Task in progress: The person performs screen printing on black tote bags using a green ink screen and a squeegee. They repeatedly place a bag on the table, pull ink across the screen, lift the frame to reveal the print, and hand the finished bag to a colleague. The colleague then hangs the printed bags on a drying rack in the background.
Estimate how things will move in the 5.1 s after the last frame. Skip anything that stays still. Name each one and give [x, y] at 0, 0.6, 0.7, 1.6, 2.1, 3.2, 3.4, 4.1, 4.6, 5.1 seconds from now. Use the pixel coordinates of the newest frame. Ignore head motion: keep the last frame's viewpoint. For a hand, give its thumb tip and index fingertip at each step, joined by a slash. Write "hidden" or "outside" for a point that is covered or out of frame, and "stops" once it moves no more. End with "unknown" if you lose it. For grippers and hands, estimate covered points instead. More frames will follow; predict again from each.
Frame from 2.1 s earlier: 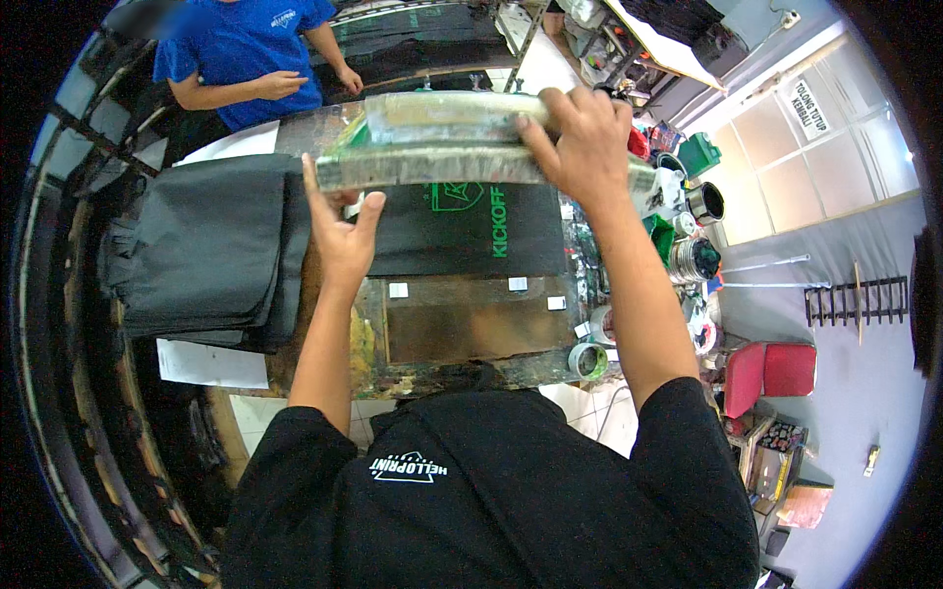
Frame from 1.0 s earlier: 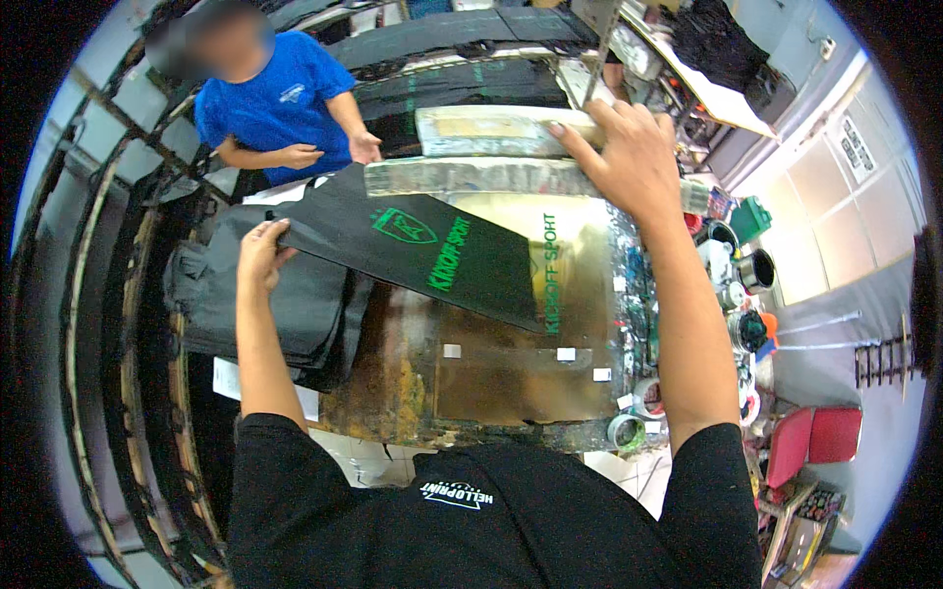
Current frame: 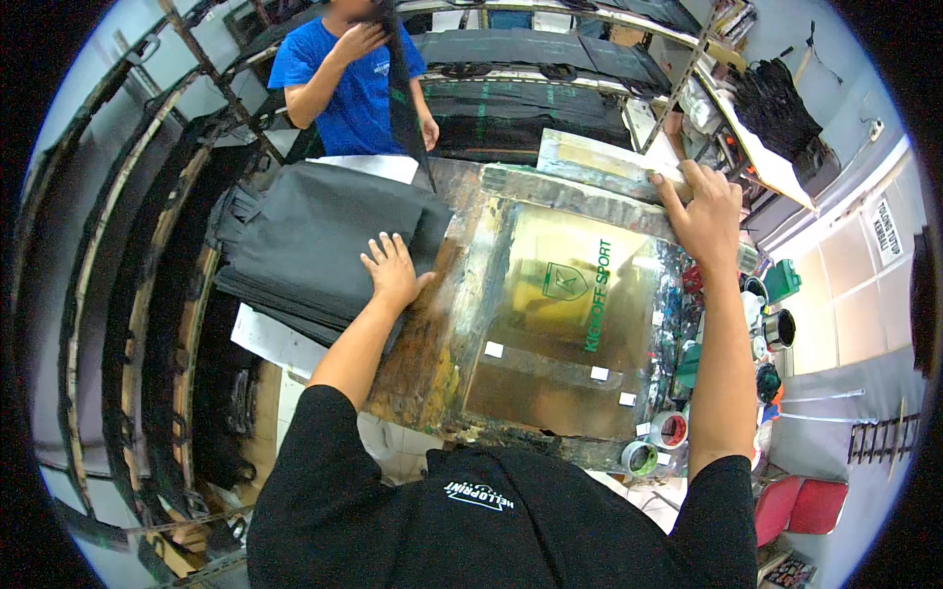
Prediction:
wooden screen printing frame: [589, 199] [596, 204] [597, 203] [596, 206] [597, 222] [605, 216] [610, 214] [625, 215] [623, 210] [605, 203]
wooden squeegee: [616, 162] [616, 167] [615, 167] [616, 168] [614, 186] [610, 179] [615, 177] [618, 175] [618, 168] [614, 164]
black tote bag: [321, 236] [321, 236] [321, 236] [321, 236] [321, 236] [315, 225] [351, 225] [565, 289] stops
left hand: [425, 278]/[391, 238] [412, 261]/[381, 219] [410, 259]/[379, 217] [379, 280]/[367, 280] [373, 275]/[371, 275] [366, 266]/[357, 264] [414, 263]/[406, 257] [569, 392]/[572, 343] [586, 404]/[590, 350] [581, 416]/[580, 361]
right hand: [656, 179]/[683, 180] [658, 181]/[686, 180] [658, 181]/[686, 179] [657, 185]/[684, 186] [652, 201]/[678, 196] [650, 190]/[677, 191] [654, 187]/[680, 189] [649, 182]/[674, 177] [652, 174]/[681, 170] [654, 175]/[683, 176]

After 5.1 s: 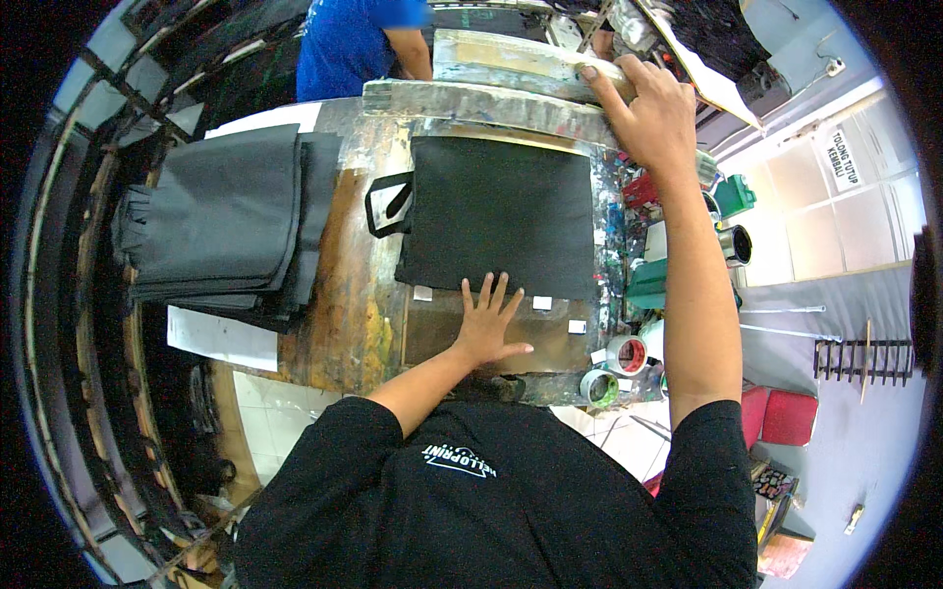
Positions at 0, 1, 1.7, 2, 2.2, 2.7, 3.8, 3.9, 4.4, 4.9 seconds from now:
wooden screen printing frame: [523, 113] [524, 154] [503, 202] [505, 204] [505, 203] [496, 216] stops
wooden squeegee: [530, 68] [523, 114] [497, 275] [496, 240] [500, 182] [498, 127] [498, 184] [498, 204] [499, 272] [493, 297]
black tote bag: [498, 215] [380, 201] stops
left hand: [530, 349]/[520, 290] [461, 256]/[449, 198] [387, 293]/[425, 300] [389, 297]/[423, 305] [388, 301]/[419, 314] [402, 297]/[431, 345] [485, 189]/[459, 179] [486, 211]/[460, 201] [485, 285]/[461, 266] [417, 324]/[387, 281]
right hand: [582, 75]/[619, 78] [571, 131]/[604, 114] [532, 296]/[544, 264] [528, 263]/[536, 236] [531, 203]/[539, 176] [528, 141]/[535, 114] [531, 196]/[529, 178] [533, 218]/[531, 198] [531, 291]/[533, 269] [527, 314]/[528, 291]

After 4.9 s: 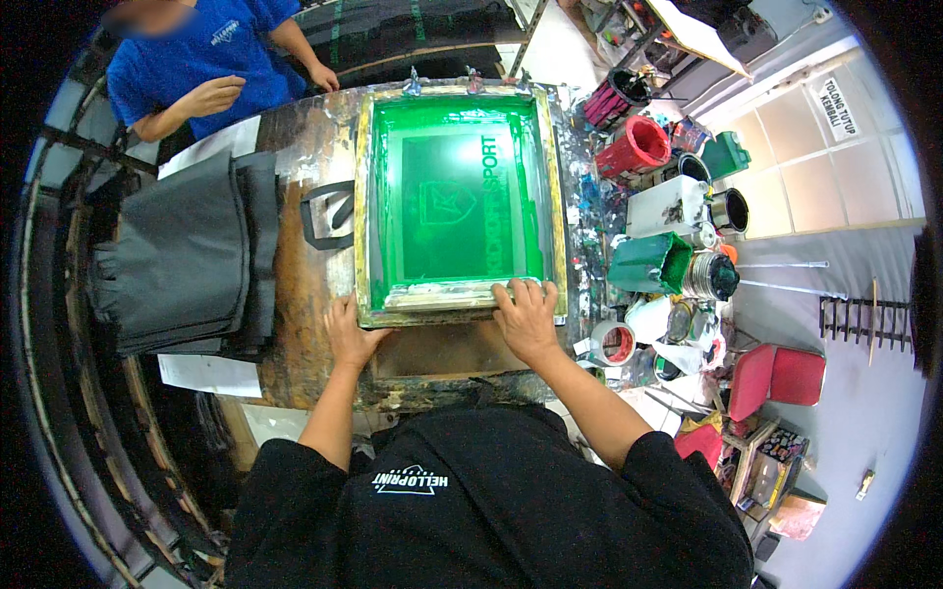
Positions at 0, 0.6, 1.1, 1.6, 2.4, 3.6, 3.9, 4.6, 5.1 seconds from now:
wooden screen printing frame: [460, 203] [459, 187] [461, 124] [460, 113] [462, 110] [445, 91] [444, 93] [444, 106] [456, 114]
wooden squeegee: [460, 297] [457, 231] [447, 73] [445, 57] [446, 57] [449, 44] [454, 44] [448, 54] [446, 59]
black tote bag: [327, 215] [327, 215] [464, 219] [463, 215] [444, 227] hidden hidden hidden hidden
black tote bag: [180, 247] [180, 247] [180, 247] [180, 247] [180, 247] [180, 247] [177, 253] [278, 229] [416, 225]
left hand: [390, 329]/[352, 291] [359, 275]/[308, 236] [384, 281]/[345, 270] [378, 270]/[362, 273] [361, 239]/[361, 243] [247, 304]/[224, 291] [232, 297]/[224, 296] [384, 268]/[366, 279] [524, 251]/[502, 249]
right hand: [498, 311]/[496, 287] [503, 242]/[535, 203] [501, 74]/[563, 68] [495, 51]/[560, 53] [507, 50]/[565, 51] [519, 45]/[571, 47] [520, 48]/[575, 53] [507, 46]/[564, 55] [504, 51]/[562, 57]

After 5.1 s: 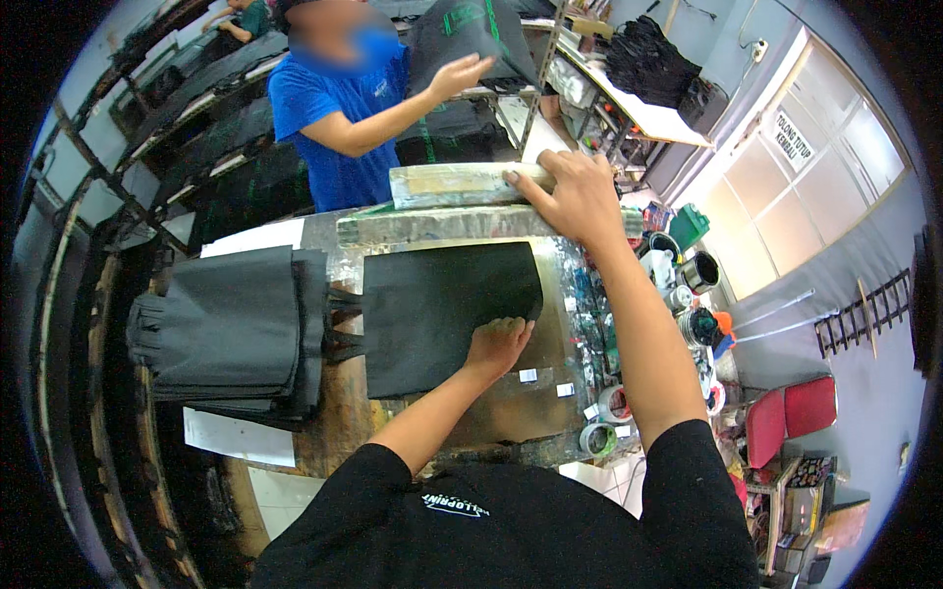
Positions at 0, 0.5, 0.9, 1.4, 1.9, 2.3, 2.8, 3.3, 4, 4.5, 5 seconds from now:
wooden screen printing frame: [479, 225] [487, 221] [488, 224] [490, 222] [490, 221] [491, 221] [491, 218] [490, 220] [484, 265] [477, 297] [478, 294]
wooden squeegee: [474, 186] [473, 183] [472, 186] [479, 187] [473, 185] [474, 184] [472, 180] [472, 180] [481, 246] [483, 335] [480, 336]
black tote bag: [446, 317] [459, 319] [466, 304] [473, 297] [471, 298] [470, 296] [471, 298] [478, 308] [367, 311] stops
left hand: [533, 334]/[515, 335] [492, 400]/[491, 370] [496, 364]/[499, 341] [497, 353]/[495, 337] [489, 353]/[490, 343] [488, 347]/[489, 337] [506, 377]/[498, 339] [513, 408]/[502, 363] [355, 330]/[392, 301] [376, 384]/[408, 386] [380, 387]/[412, 392]
right hand: [512, 180]/[548, 179] [510, 181]/[546, 180] [512, 182]/[543, 180] [513, 179]/[545, 183] [513, 177]/[546, 181] [512, 175]/[547, 181] [509, 173]/[546, 173] [509, 174]/[542, 166] [520, 251]/[549, 232] [526, 350]/[528, 318] [522, 346]/[518, 320]

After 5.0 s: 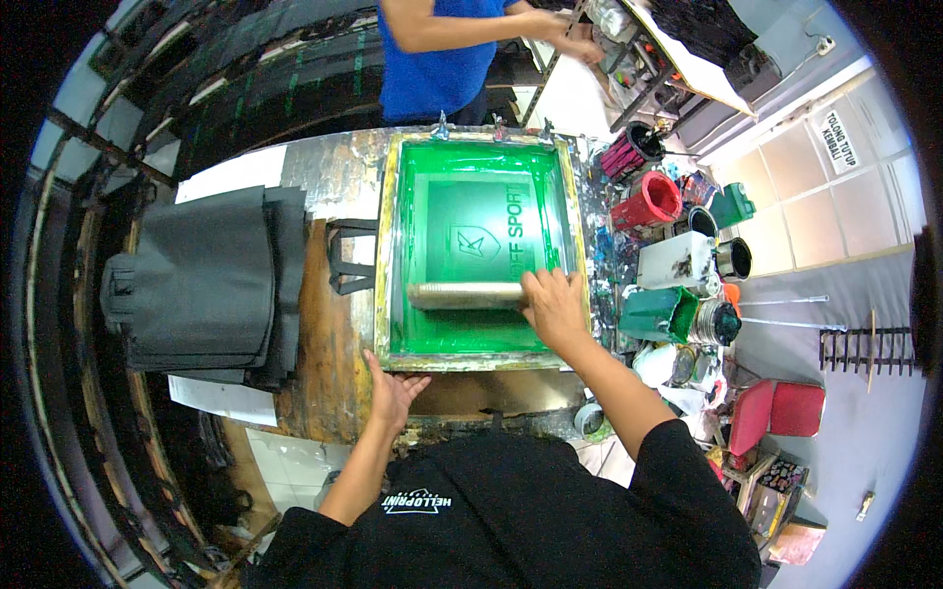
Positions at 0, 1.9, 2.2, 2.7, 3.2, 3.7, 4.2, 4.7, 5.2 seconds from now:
wooden screen printing frame: [482, 247] [481, 253] [481, 253] [481, 251] [484, 252] [494, 200] [498, 169] [487, 173] [495, 167]
wooden squeegee: [480, 296] [478, 274] [480, 325] [478, 342] [484, 338] [481, 157] [487, 118] [479, 124] [489, 130]
black tote bag: [352, 256] [352, 256] [352, 256] [352, 256] [352, 256] [352, 256] [481, 258] [356, 257] [231, 227]
left hand: [362, 351]/[399, 348] [460, 283]/[434, 274] [465, 334]/[441, 323] [406, 367]/[374, 329] [404, 370]/[366, 326] [390, 272]/[334, 246] [402, 310]/[385, 301] [235, 255]/[227, 231] [197, 294]/[160, 300]
right hand: [527, 311]/[526, 283] [519, 277]/[511, 263] [525, 326]/[517, 318] [513, 363]/[514, 339] [512, 354]/[534, 326] [539, 160]/[594, 156] [545, 114]/[600, 124] [543, 120]/[597, 132] [554, 129]/[602, 139]

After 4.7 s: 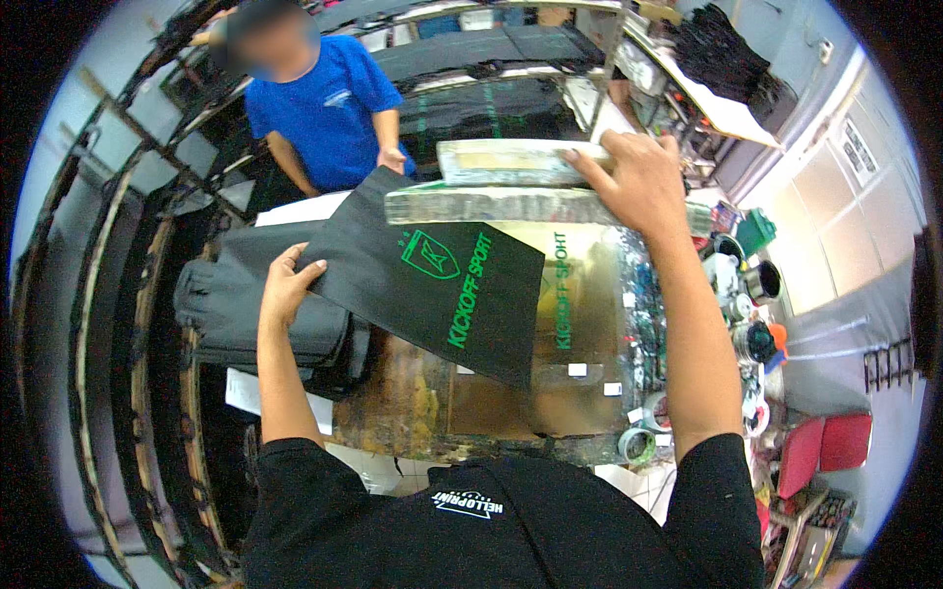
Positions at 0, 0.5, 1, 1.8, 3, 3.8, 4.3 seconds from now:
black tote bag: [430, 272] [338, 232] [810, 49] stops
black tote bag: [243, 294] [243, 294] [287, 284] [331, 282] [507, 285] [534, 295] [537, 290]
left hand: [324, 262]/[318, 244] [276, 301]/[239, 299] [343, 341]/[322, 343] [413, 324]/[405, 325] [552, 392]/[547, 338] [589, 407]/[584, 352] [574, 417]/[566, 363]

